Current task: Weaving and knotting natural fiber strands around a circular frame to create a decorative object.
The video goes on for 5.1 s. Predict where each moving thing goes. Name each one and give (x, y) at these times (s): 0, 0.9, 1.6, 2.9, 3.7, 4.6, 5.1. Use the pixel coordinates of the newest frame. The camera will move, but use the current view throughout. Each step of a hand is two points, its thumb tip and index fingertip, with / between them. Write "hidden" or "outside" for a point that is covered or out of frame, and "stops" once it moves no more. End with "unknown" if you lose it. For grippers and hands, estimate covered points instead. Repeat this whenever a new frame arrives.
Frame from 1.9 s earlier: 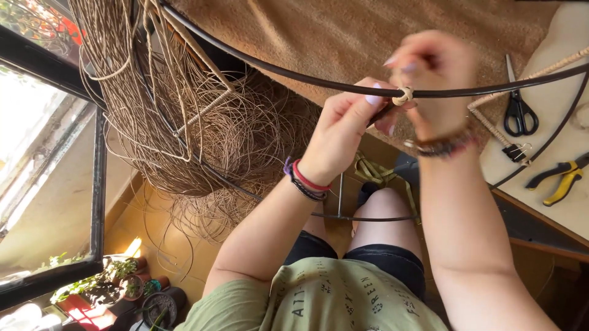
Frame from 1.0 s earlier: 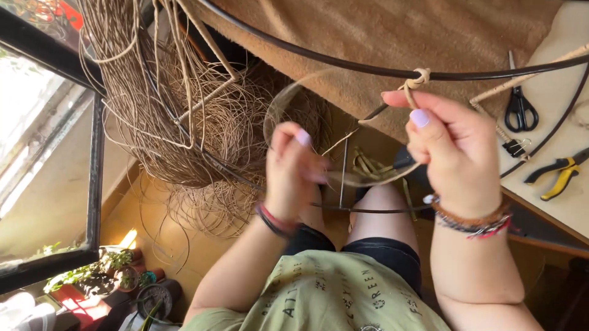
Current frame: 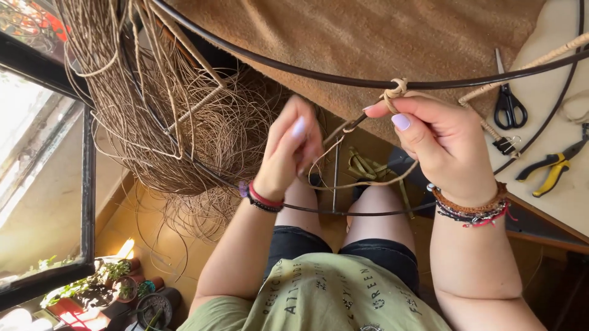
tan fiber strand: (359, 185) (341, 156) (358, 140) (367, 190) (387, 94) (366, 149) (345, 133)
left hand: (304, 122)/(310, 127) (298, 125)/(293, 124) (371, 112)/(383, 91) (342, 122)/(359, 87) (363, 99)/(355, 94) (274, 135)/(267, 146) (376, 106)/(402, 79)
right hand: (399, 123)/(381, 109) (397, 120)/(382, 101) (401, 118)/(385, 104) (394, 117)/(377, 107) (365, 73)/(366, 55) (400, 110)/(384, 101) (378, 70)/(379, 73)

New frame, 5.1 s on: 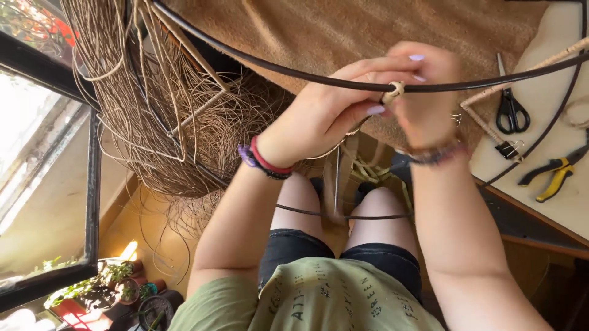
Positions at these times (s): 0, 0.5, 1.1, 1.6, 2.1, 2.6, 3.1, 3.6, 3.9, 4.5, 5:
tan fiber strand: (350, 138) (396, 147) (408, 131) (351, 169) (391, 141) (374, 30) (320, 60) (411, 146) (399, 193) (347, 128) (366, 128)
left hand: (381, 112)/(407, 86) (402, 207)/(409, 181) (423, 219)/(427, 193) (293, 157)/(285, 127) (362, 136)/(358, 101) (380, 116)/(385, 98) (372, 96)/(370, 68) (421, 211)/(422, 196) (275, 305)/(285, 297) (329, 169)/(324, 163) (379, 120)/(401, 91)
right hand: (383, 77)/(384, 80) (414, 155)/(389, 136) (412, 146)/(378, 118) (409, 119)/(391, 108) (405, 115)/(389, 109) (406, 79)/(405, 76) (352, 72)/(355, 80) (440, 134)/(396, 111) (406, 129)/(390, 114) (398, 121)/(387, 105) (365, 88)/(379, 87)

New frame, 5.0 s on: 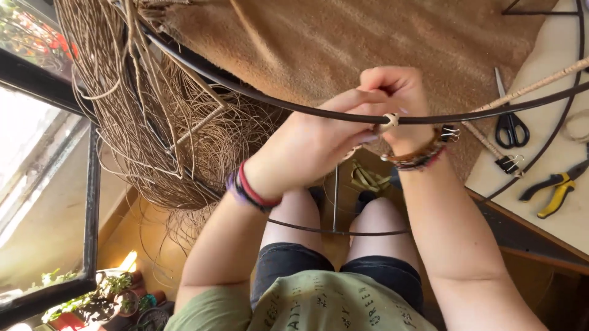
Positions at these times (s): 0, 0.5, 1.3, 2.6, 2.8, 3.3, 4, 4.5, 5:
tan fiber strand: (359, 147) (363, 178) (384, 197) (358, 150) (371, 160) (381, 162) (378, 128) (370, 128) (373, 124)
black binder clip: (448, 133) (448, 133) (448, 133) (448, 133) (448, 133) (448, 133) (448, 133) (442, 132) (430, 130)
left hand: (371, 141)/(391, 113) (420, 261)/(429, 241) (384, 148)/(400, 115) (381, 155)/(394, 109) (361, 146)/(378, 123) (394, 226)/(401, 185) (369, 147)/(365, 141) (366, 134)/(358, 123) (365, 142)/(374, 111)
right hand: (358, 106)/(371, 105) (407, 183)/(371, 147) (434, 115)/(420, 99) (437, 135)/(438, 125) (364, 93)/(365, 102) (400, 174)/(365, 143) (375, 94)/(372, 96) (455, 127)/(468, 127) (440, 135)/(443, 129)

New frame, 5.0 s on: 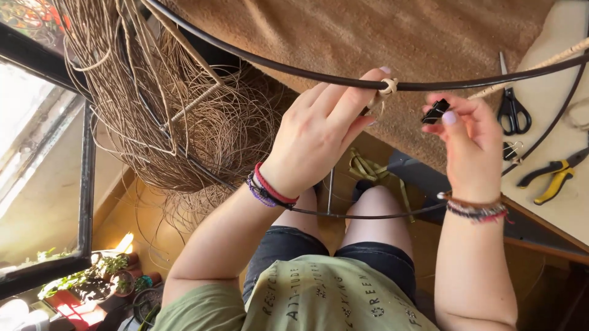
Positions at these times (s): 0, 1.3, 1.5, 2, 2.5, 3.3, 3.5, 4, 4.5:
tan fiber strand: (379, 99) (351, 129) (348, 130) (360, 142) (364, 207) (382, 132) (367, 172) (345, 203) (345, 172)
black binder clip: (435, 111) (378, 104) stops
left hand: (369, 119)/(381, 83) (323, 169)/(321, 166) (337, 170)/(332, 155) (348, 207)/(345, 193) (330, 154)/(344, 115) (329, 166)/(308, 175) (325, 162)/(320, 155) (317, 207)/(318, 206) (341, 175)/(339, 173)
right hand: (445, 117)/(449, 110) (380, 159)/(379, 154) (353, 177)/(348, 167) (362, 173)/(351, 167) (394, 122)/(387, 114) (399, 155)/(385, 163) (407, 144)/(389, 141) (360, 187)/(352, 181) (347, 195)/(344, 166)

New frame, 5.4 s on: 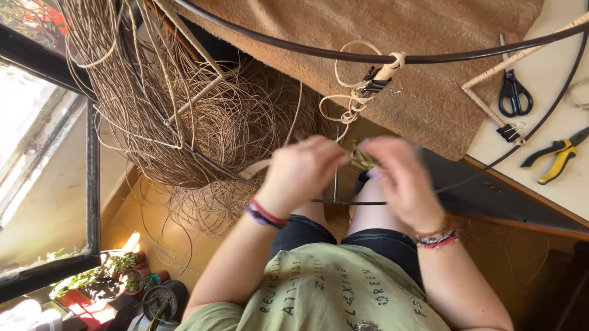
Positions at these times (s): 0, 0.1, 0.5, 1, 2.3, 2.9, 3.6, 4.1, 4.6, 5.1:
tan fiber strand: (342, 136) (348, 170) (387, 185) (401, 101) (355, 154) (383, 146) (367, 172) (372, 150) (376, 121) (353, 155)
left hand: (343, 155)/(338, 158) (340, 151)/(335, 154) (329, 155)/(324, 158) (337, 160)/(327, 156) (356, 162)/(350, 161) (323, 148)/(322, 137) (335, 166)/(315, 170) (355, 166)/(347, 164) (280, 123)/(281, 132) (252, 104)/(255, 110)
right hand: (370, 165)/(361, 146) (379, 169)/(367, 166) (440, 137)/(415, 144) (403, 145)/(387, 150) (362, 163)/(360, 155) (398, 147)/(392, 139) (416, 133)/(409, 141) (375, 160)/(362, 157) (413, 145)/(406, 167) (402, 161)/(384, 178)

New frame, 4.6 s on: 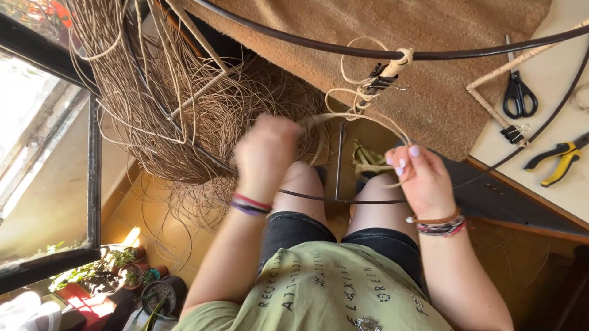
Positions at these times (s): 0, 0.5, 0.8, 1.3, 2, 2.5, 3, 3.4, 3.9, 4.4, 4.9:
tan fiber strand: (377, 121) (354, 155) (377, 143) (376, 145) (385, 144) (379, 146) (367, 116) (352, 129) (395, 172) (359, 113) (360, 161)
left hand: (282, 123)/(283, 132) (254, 104)/(257, 109) (349, 185)/(348, 190) (302, 154)/(298, 155) (341, 187)/(338, 186) (331, 167)/(334, 149) (356, 99)/(361, 46) (323, 142)/(306, 148) (390, 168)/(399, 153) (365, 74)/(354, 27) (280, 145)/(294, 150)
right hand: (413, 146)/(407, 168) (403, 162)/(385, 178) (385, 154)/(374, 167) (407, 158)/(394, 170) (413, 153)/(398, 162) (406, 159)/(403, 165) (344, 78)/(344, 80) (414, 116)/(413, 106) (418, 169)/(408, 154) (350, 60)/(344, 53) (389, 123)/(384, 118)

